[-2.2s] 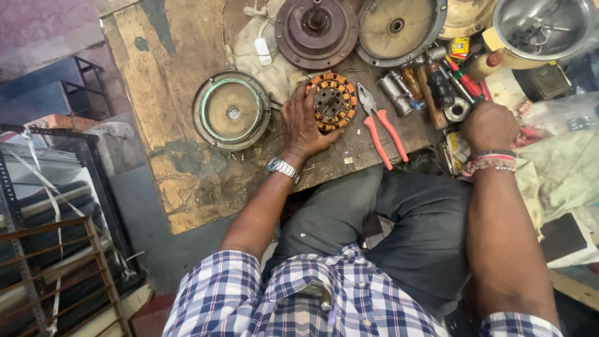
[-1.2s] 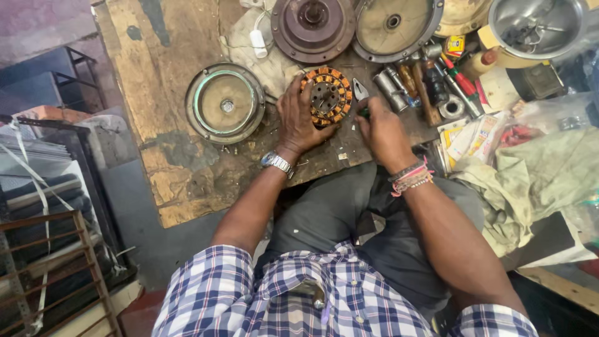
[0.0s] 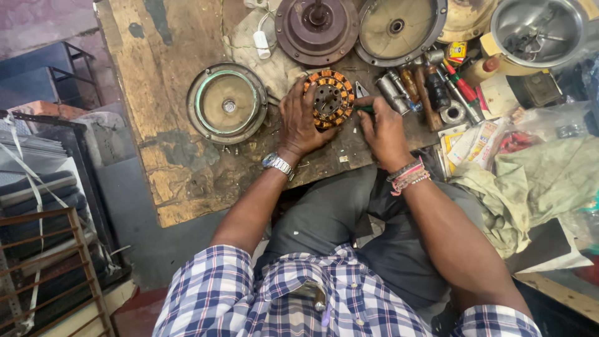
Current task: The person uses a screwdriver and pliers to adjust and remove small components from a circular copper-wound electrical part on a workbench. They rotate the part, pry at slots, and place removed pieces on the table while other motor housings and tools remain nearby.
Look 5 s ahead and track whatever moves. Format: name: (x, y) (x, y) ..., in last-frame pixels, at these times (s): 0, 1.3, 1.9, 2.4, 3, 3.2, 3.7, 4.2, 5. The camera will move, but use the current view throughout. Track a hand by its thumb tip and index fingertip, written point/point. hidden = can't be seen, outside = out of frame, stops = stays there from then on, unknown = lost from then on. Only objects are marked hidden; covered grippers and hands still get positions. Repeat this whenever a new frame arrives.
green-handled screwdriver: (364, 109) (361, 108) (361, 107) (364, 105) (363, 106) (358, 104) (353, 103) (361, 100) (359, 103)
right hand: (360, 112)/(361, 101) (359, 112)/(358, 102) (359, 112)/(358, 102) (357, 107)/(362, 98) (355, 107)/(360, 98) (347, 109)/(352, 101) (347, 111)/(351, 96) (355, 106)/(360, 92) (356, 108)/(362, 99)

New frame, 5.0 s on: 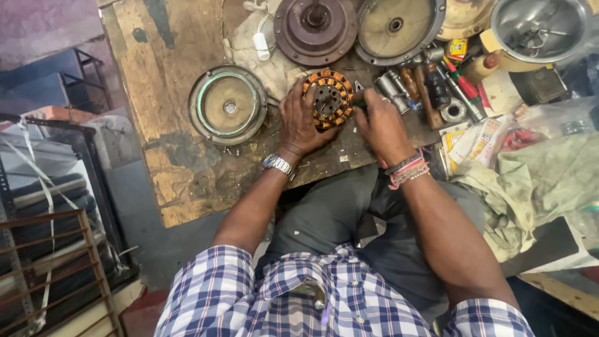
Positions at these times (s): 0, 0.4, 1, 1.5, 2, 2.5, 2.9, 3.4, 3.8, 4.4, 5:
copper-wound circular stator: (328, 99) (328, 99) (328, 98) (328, 98) (328, 99) (327, 99) (329, 104) (343, 114) (343, 111) (342, 113) (337, 113)
green-handled screwdriver: (359, 103) (362, 104) (360, 103) (362, 103) (358, 104) (387, 89) (397, 87) (403, 88) (391, 86) (391, 88) (411, 86)
left hand: (339, 127)/(313, 82) (337, 127)/(312, 83) (337, 128)/(312, 83) (338, 127)/(313, 83) (338, 128)/(313, 83) (340, 130)/(309, 81) (341, 131)/(308, 83) (331, 88)/(350, 104) (331, 89)/(347, 98) (327, 100)/(308, 108) (317, 112)/(310, 90)
right hand: (356, 108)/(362, 99) (355, 109)/(363, 101) (354, 108)/(361, 99) (356, 110)/(364, 101) (353, 109)/(363, 101) (380, 90)/(388, 79) (389, 89)/(401, 70) (396, 90)/(410, 68) (381, 89)/(392, 73) (382, 88)/(398, 71) (405, 89)/(425, 60)

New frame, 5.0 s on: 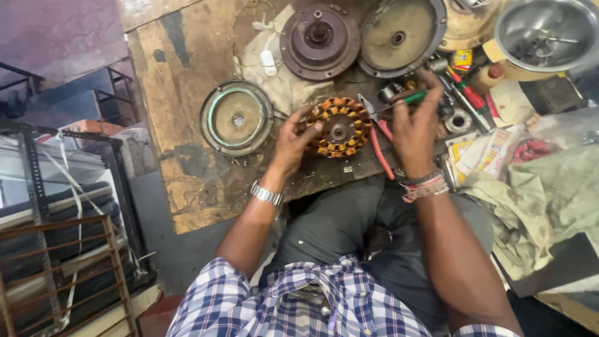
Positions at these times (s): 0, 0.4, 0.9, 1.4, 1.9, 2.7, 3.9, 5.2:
copper-wound circular stator: (339, 127) (347, 117) (351, 114) (355, 112) (349, 114) (339, 124) (333, 118) (334, 118)
green-handled screwdriver: (408, 100) (404, 108) (375, 115) (396, 112) (419, 109) (412, 106) (363, 137) (364, 135)
left hand: (319, 127)/(313, 106) (331, 115)/(326, 91) (335, 114)/(328, 91) (344, 122)/(336, 96) (330, 115)/(322, 93) (331, 150)/(323, 123) (354, 148)/(314, 102) (350, 143)/(318, 102)
right hand: (403, 103)/(421, 75) (391, 108)/(412, 93) (365, 119)/(381, 105) (357, 125)/(363, 118) (404, 105)/(426, 93) (400, 104)/(421, 87) (350, 149)/(361, 133) (363, 141)/(366, 134)

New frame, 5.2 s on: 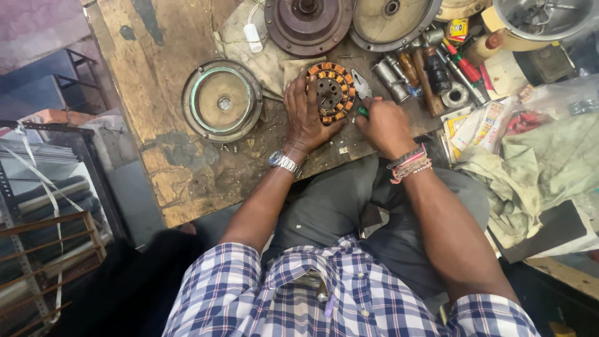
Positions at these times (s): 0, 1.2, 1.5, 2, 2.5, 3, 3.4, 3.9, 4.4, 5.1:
green-handled screwdriver: (361, 110) (380, 87) (389, 83) (378, 85) (377, 85) (380, 86) (397, 72) (372, 85) stops
right hand: (360, 117)/(363, 109) (374, 92)/(380, 82) (384, 80)/(384, 77) (373, 83)/(374, 79) (370, 85)/(374, 81) (375, 84)/(375, 80) (389, 70)/(390, 67) (365, 86)/(366, 82) stops

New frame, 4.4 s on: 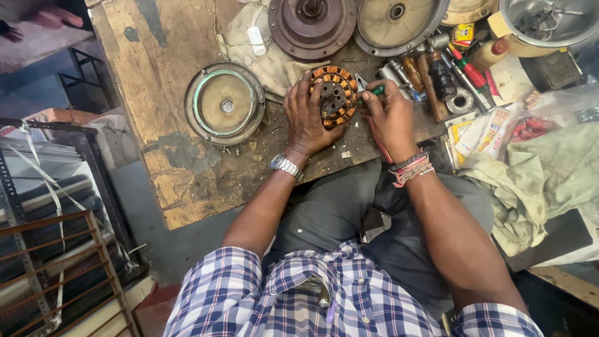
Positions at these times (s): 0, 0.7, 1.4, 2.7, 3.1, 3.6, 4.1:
green-handled screwdriver: (373, 92) (374, 90) (376, 105) stops
left hand: (347, 119)/(319, 78) (349, 121)/(315, 77) (347, 116)/(301, 73) (352, 124)/(315, 77) stops
right hand: (365, 94)/(366, 89) (367, 91)/(367, 87) (372, 109)/(373, 98) (371, 110)/(376, 102) (369, 110)/(374, 102) (376, 107)/(379, 101) (370, 110)/(374, 103)

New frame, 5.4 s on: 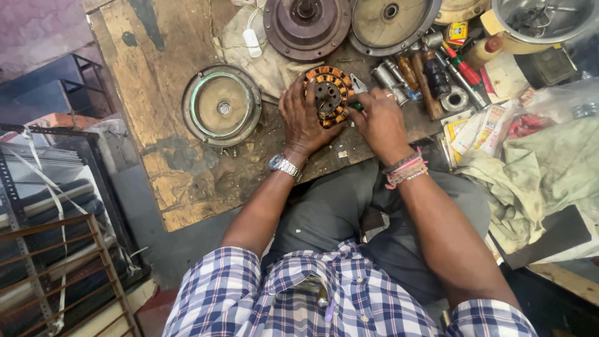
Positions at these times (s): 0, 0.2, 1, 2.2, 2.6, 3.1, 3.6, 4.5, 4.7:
green-handled screwdriver: (355, 106) (353, 104) (401, 78) (400, 78) (398, 74) (413, 70) (396, 75) (391, 78) (390, 78)
left hand: (345, 123)/(312, 79) (346, 121)/(311, 78) (330, 130)/(304, 91) (318, 72)/(312, 69) (321, 84)/(311, 80) (320, 76)/(322, 73) (317, 73)/(319, 70) stops
right hand: (347, 112)/(350, 102) (346, 111)/(350, 100) (388, 75)/(395, 71) (387, 75)/(389, 70) (387, 73)/(395, 66) (404, 67)/(410, 61) (387, 77)/(395, 66) (381, 81)/(389, 70) (382, 79)/(389, 70)

